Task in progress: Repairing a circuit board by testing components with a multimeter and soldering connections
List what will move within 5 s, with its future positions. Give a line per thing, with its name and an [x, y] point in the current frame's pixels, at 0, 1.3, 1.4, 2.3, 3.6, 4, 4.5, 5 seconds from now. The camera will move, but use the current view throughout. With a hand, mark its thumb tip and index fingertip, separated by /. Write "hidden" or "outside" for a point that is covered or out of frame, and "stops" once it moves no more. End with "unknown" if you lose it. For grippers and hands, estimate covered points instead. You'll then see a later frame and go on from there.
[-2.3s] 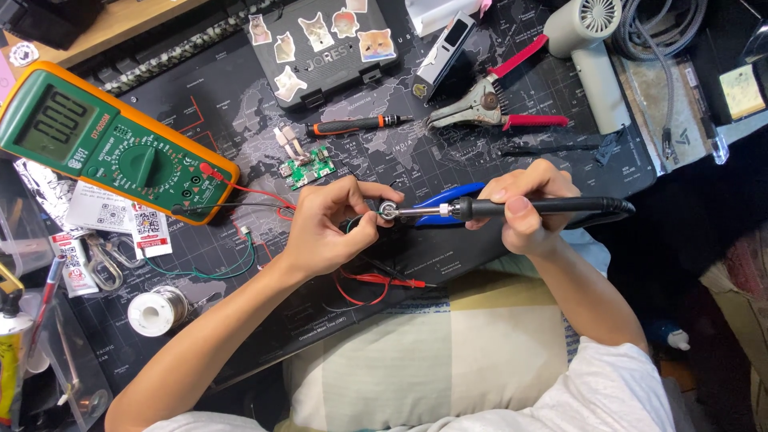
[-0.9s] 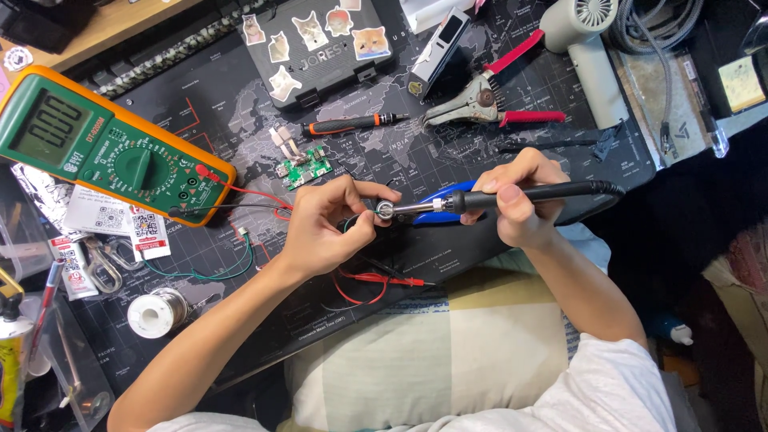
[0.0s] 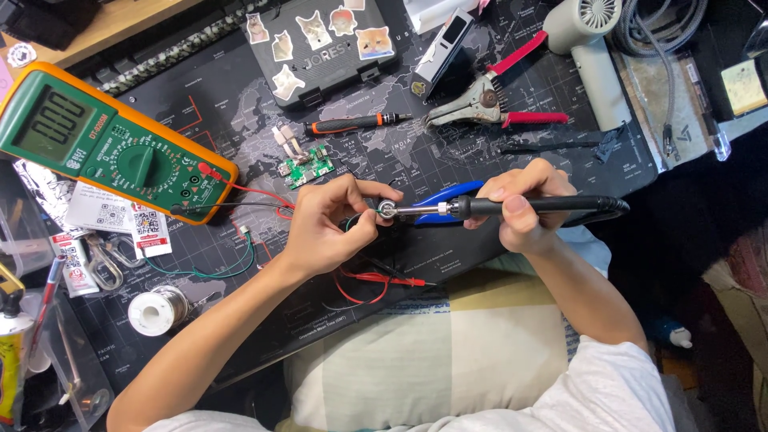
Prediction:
black soldering iron: [494, 206] [509, 191] [509, 191] [512, 188] outside outside outside [478, 243]
gray cylindrical battery with wires: [386, 210] [386, 209] [386, 209] [387, 207] [381, 343] [380, 416] [315, 408] outside
left hand: [376, 213]/[367, 221] [375, 212]/[368, 221] [375, 212]/[367, 221] [377, 210]/[371, 219] outside/[323, 265] outside/[317, 319] outside/[242, 319] outside/[188, 375]
right hand: [505, 192]/[496, 201] [548, 186]/[528, 185] [548, 185]/[527, 184] [551, 184]/[530, 182] outside outside outside [459, 244]/[435, 249]

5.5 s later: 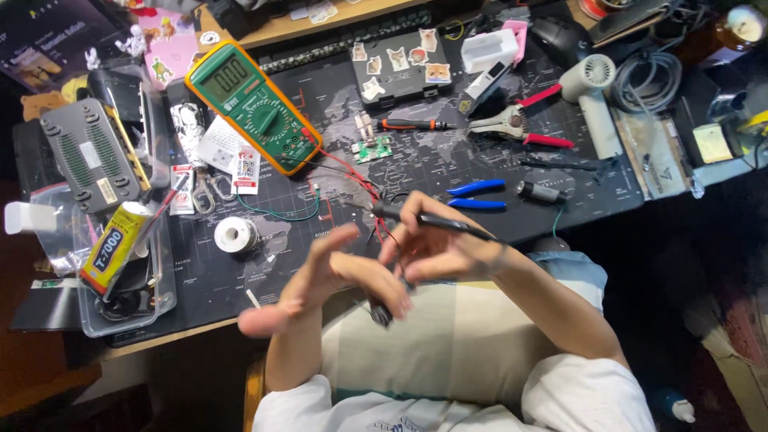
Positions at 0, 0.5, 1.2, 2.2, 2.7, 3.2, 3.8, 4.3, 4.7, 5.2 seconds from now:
black soldering iron: [426, 220] [492, 200] [498, 128] [487, 135] [487, 146] [466, 168] [452, 159] [434, 155] [415, 150] [430, 141]
gray cylindrical battery with wires: [379, 307] [419, 264] [419, 190] [417, 183] [416, 191] [406, 198] [402, 189] [384, 189] [372, 187] [382, 191]
red and black multimeter test leads: [374, 198] [374, 198] [298, 257] [267, 239] stops
left hand: [267, 322]/[359, 214] [232, 262]/[270, 186] [323, 214]/[298, 211] [353, 152]/[346, 140] [350, 146]/[345, 138] [351, 150]/[347, 139] [352, 149]/[347, 139] [339, 182]/[348, 169] [352, 181]/[352, 183] [370, 160]/[369, 166]
right hand: [404, 281]/[409, 234] [441, 256]/[468, 219] [440, 188]/[480, 166] [438, 186]/[470, 167] [439, 197]/[467, 177] [427, 204]/[451, 194] [420, 195]/[438, 183] [404, 197]/[419, 187] [387, 187]/[399, 183] [407, 191]/[431, 163]

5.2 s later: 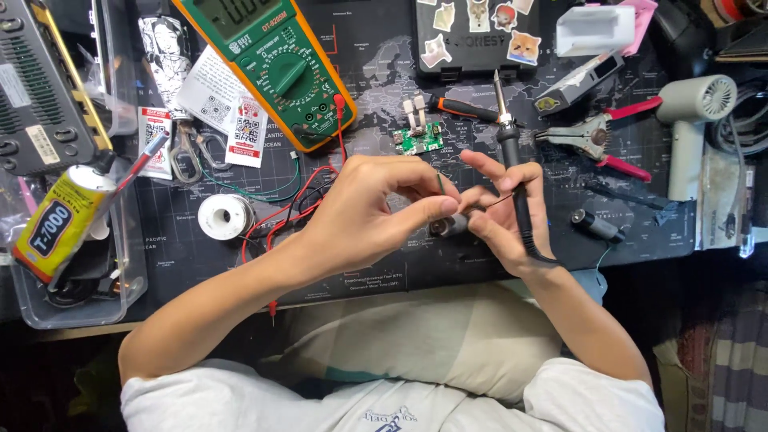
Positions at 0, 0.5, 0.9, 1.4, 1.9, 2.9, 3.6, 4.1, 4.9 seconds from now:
black soldering iron: [512, 162] [509, 153] [646, 162] [521, 170] [517, 183] [500, 183] stops
gray cylindrical battery with wires: [446, 224] [393, 226] hidden hidden hidden hidden hidden hidden hidden
left hand: [456, 202]/[451, 207] [393, 187]/[408, 168] [399, 168]/[398, 161] [397, 157]/[398, 153] [401, 146]/[402, 146] [398, 147]/[399, 148] stops
right hand: [467, 216]/[506, 189] [471, 218]/[482, 185] [743, 211]/[686, 153] [523, 168]/[510, 161] [505, 172]/[503, 174] [481, 172]/[483, 175] [476, 171]/[479, 174] stops

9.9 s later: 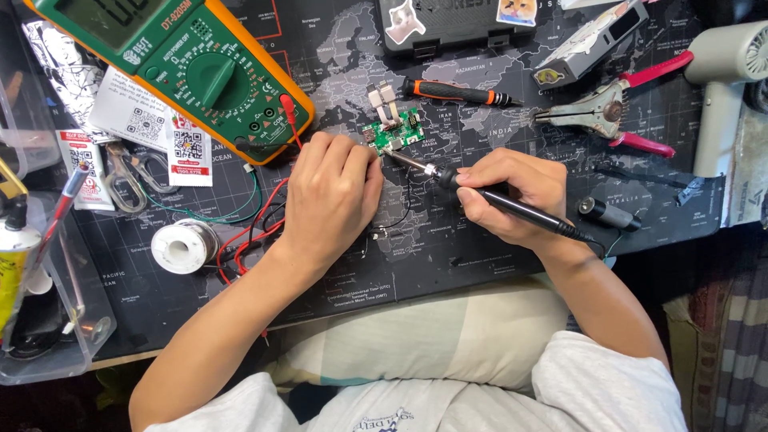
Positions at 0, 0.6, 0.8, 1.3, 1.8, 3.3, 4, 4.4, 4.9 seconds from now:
black soldering iron: [485, 192] [528, 168] [538, 162] [546, 156] [550, 156] [581, 153] [585, 153] [562, 162] [534, 178]
white spool of solder wire: [184, 246] [184, 246] [184, 246] [184, 246] [184, 246] [109, 283] outside [298, 246] [343, 141]
left hand: [371, 157]/[368, 161] [371, 156]/[369, 159] [372, 156]/[370, 157] [368, 159]/[367, 159] [373, 163]/[370, 163] [120, 299]/[82, 273] [37, 361]/outside [326, 264]/[339, 247] [369, 152]/[353, 153]
right hand: [458, 184]/[462, 186] [518, 158]/[519, 156] [529, 149]/[533, 146] [538, 144]/[543, 140] [541, 146]/[544, 140] [583, 145]/[579, 129] [581, 135]/[579, 129] [554, 149]/[551, 138] [513, 157]/[509, 160]

